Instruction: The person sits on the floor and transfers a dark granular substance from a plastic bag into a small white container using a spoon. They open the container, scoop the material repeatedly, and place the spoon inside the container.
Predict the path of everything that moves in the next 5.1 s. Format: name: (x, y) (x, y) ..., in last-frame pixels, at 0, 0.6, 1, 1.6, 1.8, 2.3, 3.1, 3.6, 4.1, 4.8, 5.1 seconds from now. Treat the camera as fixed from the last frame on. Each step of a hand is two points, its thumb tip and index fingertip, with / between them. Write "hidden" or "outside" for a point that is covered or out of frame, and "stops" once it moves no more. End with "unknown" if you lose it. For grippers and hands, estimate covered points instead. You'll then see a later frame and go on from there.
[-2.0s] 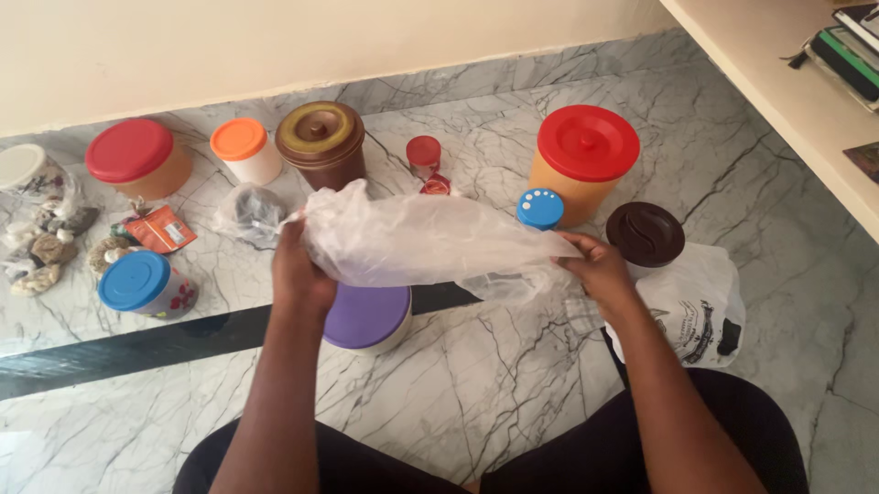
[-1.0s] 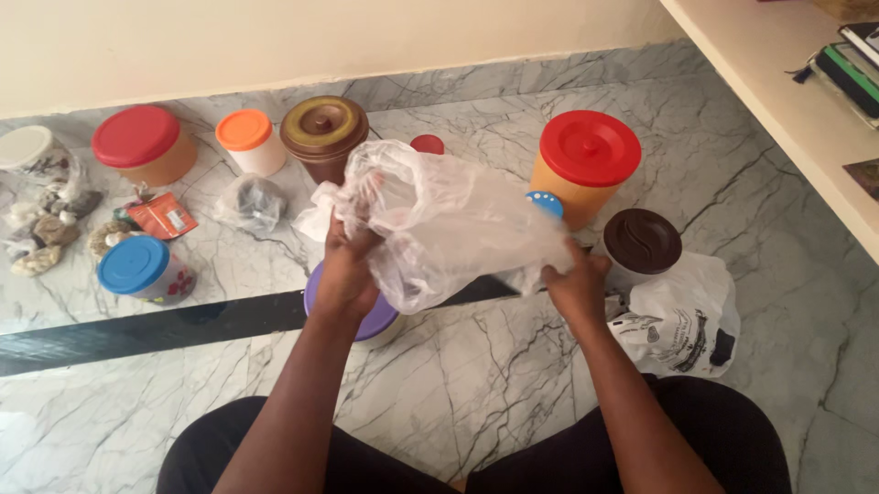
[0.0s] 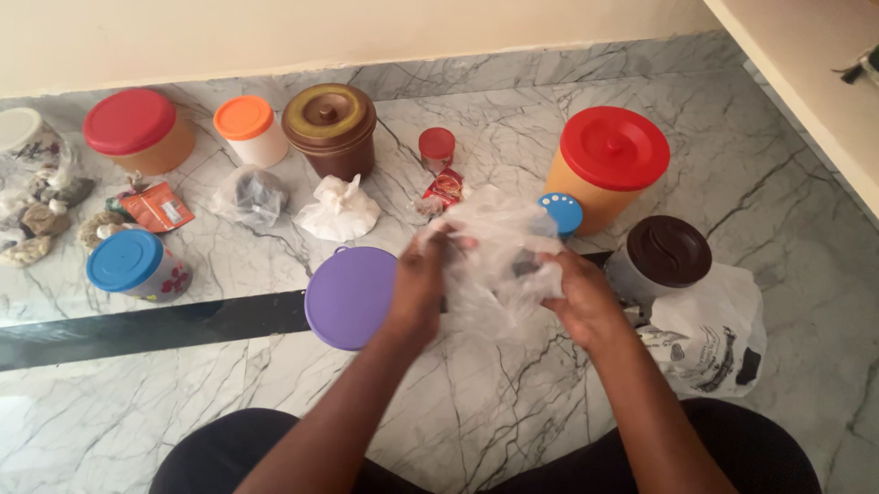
translucent white plastic bag: (497, 263) (504, 264) (501, 279) (485, 265) (489, 270) (477, 287) (480, 293) (475, 294) (500, 307) (484, 298) (482, 293)
left hand: (440, 232)/(457, 224) (416, 219)/(419, 215) (378, 216)/(401, 215) (380, 202)/(387, 200) (433, 224)/(415, 196) (437, 248)/(445, 249) (442, 250)/(448, 245) (435, 231)/(434, 226) (466, 265)/(471, 225) (437, 265)/(440, 210) (427, 262)/(408, 202)
right hand: (552, 253)/(535, 246) (575, 261)/(566, 261) (533, 330)/(531, 344) (579, 233)/(536, 239) (574, 231)/(535, 239) (521, 261)/(563, 218) (491, 302)/(471, 294) (487, 334)/(474, 323) (485, 383)/(487, 343) (489, 364)/(465, 340) (486, 282)/(475, 273)

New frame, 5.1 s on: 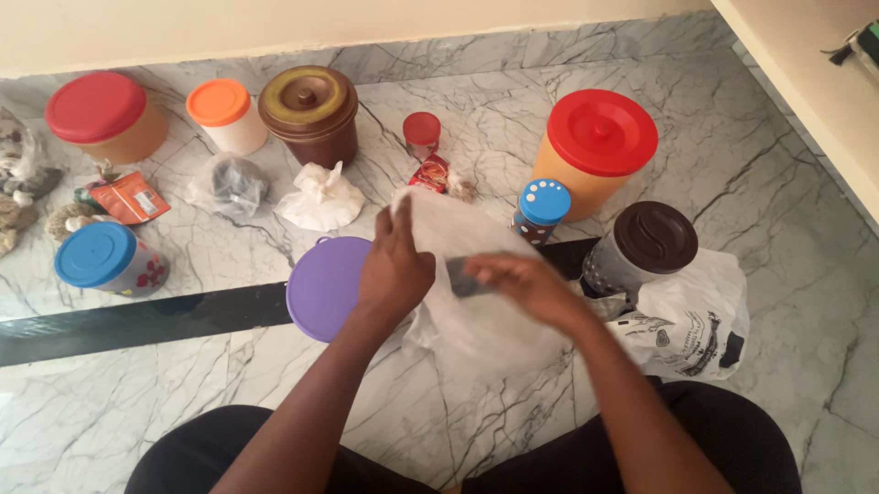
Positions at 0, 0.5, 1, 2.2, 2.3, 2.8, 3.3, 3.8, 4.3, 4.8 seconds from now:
translucent white plastic bag: (478, 288) (489, 273) (506, 286) (451, 256) stops
translucent dotted container: (628, 261) (627, 259) (631, 241) (541, 271) (535, 272) (530, 273) (543, 289) (551, 293) (546, 277) (540, 252)
dark brown round lid: (655, 237) (655, 232) (662, 214) (564, 235) (553, 238) (549, 242) (565, 262) (580, 273) (615, 250) (600, 259)
left hand: (420, 256)/(400, 193) (435, 267)/(395, 208) (461, 282)/(446, 224) (537, 337)/(512, 243) (545, 334)/(502, 232) (533, 329)/(493, 229) (530, 353)/(513, 247) (528, 355)/(516, 249) (521, 346)/(498, 239) (517, 320)/(481, 218)
right hand: (481, 276)/(469, 266) (593, 252)/(649, 201) (613, 244)/(668, 185) (529, 266)/(566, 204) (519, 271)/(548, 210) (517, 286)/(525, 221) (548, 323)/(531, 244) (547, 312)/(547, 212) (599, 304)/(588, 211) (606, 261)/(619, 228)

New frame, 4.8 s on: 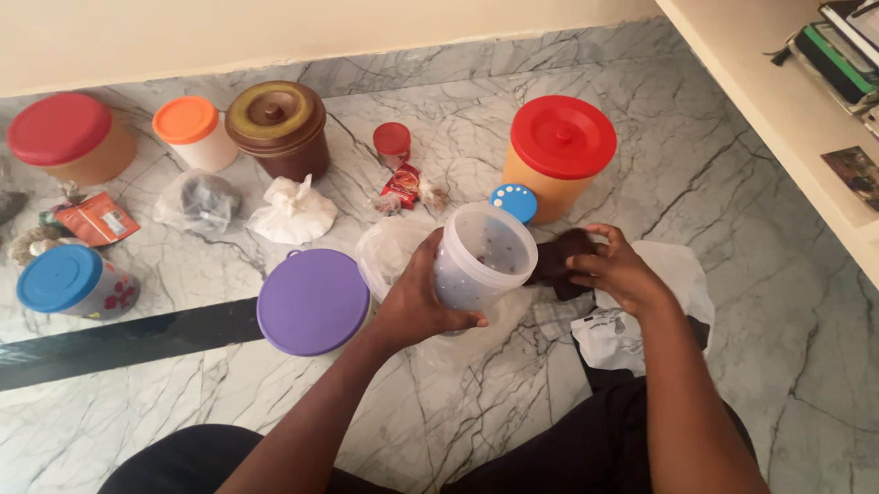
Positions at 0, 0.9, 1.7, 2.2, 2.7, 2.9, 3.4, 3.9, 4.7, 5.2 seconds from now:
translucent white plastic bag: (398, 261) (398, 261) (398, 261) (427, 279) (392, 218) (399, 231) (436, 270) (457, 277) (472, 323) (384, 259)
translucent dotted container: (483, 258) (483, 274) (458, 247) (528, 257) (522, 308) (527, 316) stops
dark brown round lid: (564, 261) (580, 272) stops
left hand: (484, 325)/(445, 226) (483, 327)/(453, 224) (462, 301)/(432, 212) (384, 265)/(372, 235) (335, 242)/(308, 167) (338, 248)/(310, 167) (412, 313)/(463, 291) (485, 365)/(527, 328) (353, 256)/(354, 250) (334, 230)/(332, 218)
right hand: (574, 262)/(587, 229) (512, 259)/(502, 247) (509, 238)/(530, 206) (595, 245)/(587, 240) (566, 277)/(568, 281) (555, 263)/(576, 234) (449, 292)/(446, 274) (481, 247)/(430, 218) (533, 269)/(480, 248) (507, 242)/(447, 228)

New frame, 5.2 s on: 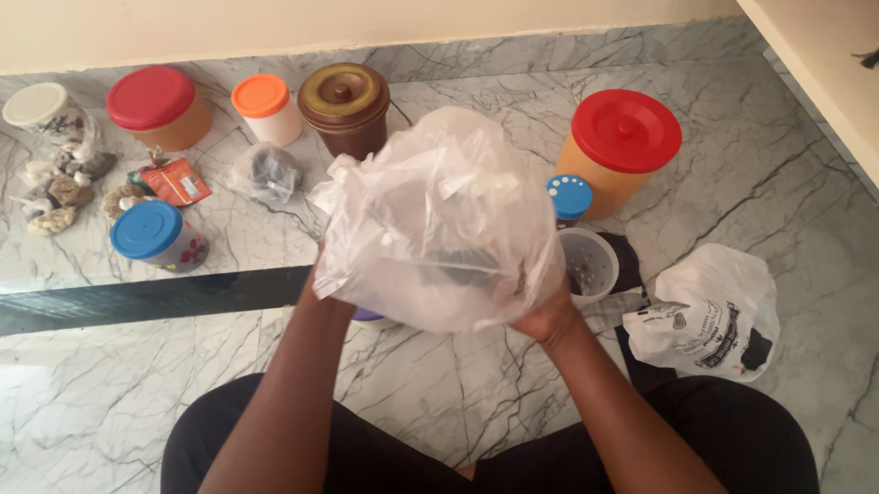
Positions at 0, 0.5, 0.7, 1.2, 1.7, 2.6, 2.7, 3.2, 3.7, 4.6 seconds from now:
translucent white plastic bag: (442, 222) (497, 240) (463, 216) (488, 228) (417, 187) (441, 192) (450, 171) (436, 181) (450, 238) (458, 227)
left hand: (387, 204)/(385, 194) (447, 285)/(428, 267) (393, 205)/(368, 192) (464, 266)/(456, 216) (404, 219)/(403, 196) (404, 201)/(407, 174) (409, 206)/(420, 171) (409, 212)/(405, 197) (414, 240)/(424, 211) (414, 227)/(419, 201)
right hand: (552, 221)/(493, 208) (551, 206)/(537, 184) (526, 220)/(524, 197) (511, 235)/(514, 211) (474, 259)/(441, 222) (510, 253)/(490, 211) (498, 254)/(482, 205) (537, 249)/(530, 202) (516, 258)/(496, 219) (540, 249)/(518, 205)

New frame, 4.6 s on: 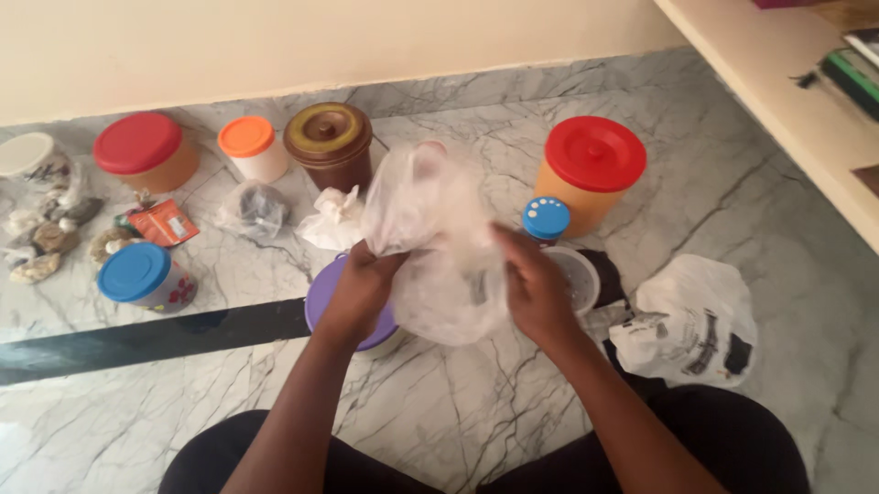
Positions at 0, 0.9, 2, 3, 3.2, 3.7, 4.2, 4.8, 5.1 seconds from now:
translucent white plastic bag: (439, 250) (431, 283) (474, 253) (449, 287) (444, 325) (433, 324) (440, 334) (429, 331) (429, 317)
left hand: (399, 252)/(402, 227) (393, 270)/(388, 278) (396, 292)/(380, 260) (388, 251)/(403, 232) (411, 266)/(427, 250) (394, 270)/(399, 241) (394, 279)/(409, 257) (392, 273)/(408, 238) (389, 281)/(415, 244)
right hand: (519, 266)/(495, 225) (483, 281)/(481, 256) (555, 235)/(532, 199) (448, 333)/(452, 326) (426, 337)/(430, 315) (441, 381)/(416, 331) (423, 349)/(440, 346) (429, 342)/(424, 312) (426, 328)/(422, 299)

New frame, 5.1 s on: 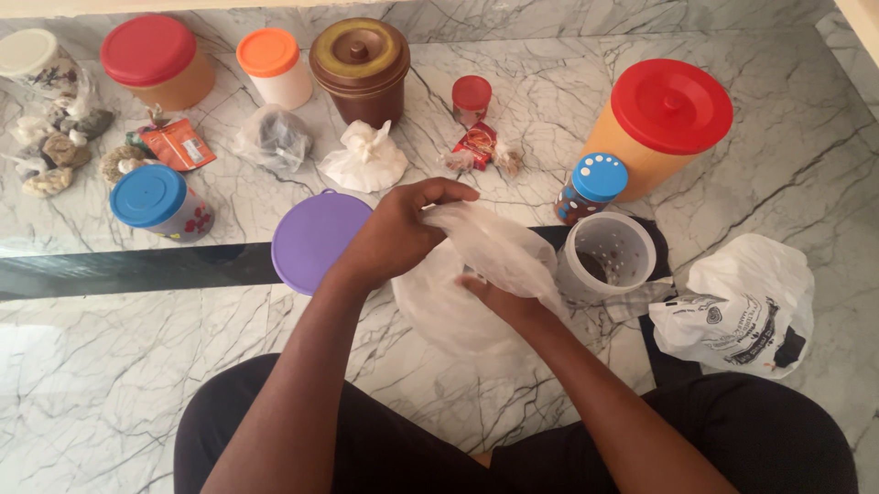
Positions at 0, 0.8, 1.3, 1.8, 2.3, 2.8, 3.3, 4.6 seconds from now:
translucent white plastic bag: (474, 281) (454, 259) (463, 250) (462, 210) (461, 264) (464, 270) (458, 283) (464, 276)
left hand: (442, 241)/(476, 200) (400, 189)/(403, 168) (393, 205)/(382, 153) (470, 232)/(464, 223) (424, 275)/(414, 268) (449, 283)/(449, 272) (440, 265)/(439, 253) (450, 271)/(451, 258)
right hand: (463, 288)/(461, 257) (441, 310)/(434, 294) (450, 325)/(447, 279) (463, 288)/(456, 278) (482, 296)/(488, 236) (455, 354)/(452, 296) (453, 335)/(465, 337) (468, 299)/(468, 275)

